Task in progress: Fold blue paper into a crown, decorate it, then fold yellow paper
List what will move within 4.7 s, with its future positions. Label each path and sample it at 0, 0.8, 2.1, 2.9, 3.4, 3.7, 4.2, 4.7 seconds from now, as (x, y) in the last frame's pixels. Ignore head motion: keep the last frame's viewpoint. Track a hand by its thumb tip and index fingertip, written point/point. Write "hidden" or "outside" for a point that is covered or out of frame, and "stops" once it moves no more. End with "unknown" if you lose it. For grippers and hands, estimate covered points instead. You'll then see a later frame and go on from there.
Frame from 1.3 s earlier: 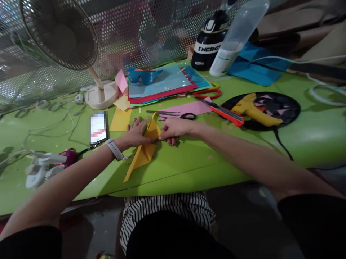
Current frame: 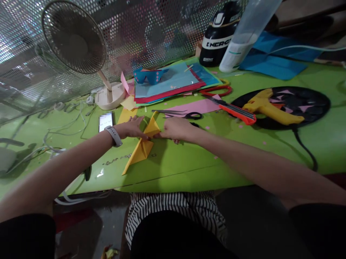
folded yellow origami paper: (145, 140) (145, 139) (145, 142) (145, 150) (154, 143) (158, 146) stops
left hand: (149, 142)/(144, 117) (147, 137)/(145, 118) (141, 158)/(148, 151) (130, 146)/(132, 146) (139, 136)/(140, 134) (147, 147)/(151, 144) (148, 148)/(152, 144) (146, 145)/(150, 145)
right hand: (153, 137)/(167, 139) (153, 138)/(168, 140) (153, 139)/(155, 140) (150, 149)/(144, 131) (153, 139)/(150, 123) (162, 143)/(158, 133) (160, 145)/(157, 134) (160, 145)/(157, 134)

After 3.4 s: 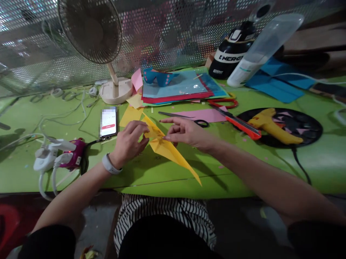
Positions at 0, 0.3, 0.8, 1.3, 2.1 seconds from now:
left hand: (147, 135)/(149, 133) (152, 148)/(156, 145) (153, 149)/(157, 145) (152, 146)/(155, 146) (159, 152)/(156, 151)
right hand: (163, 140)/(159, 123) (167, 146)/(163, 135) (165, 147)/(162, 136) (165, 147)/(162, 135) (165, 143)/(161, 136)

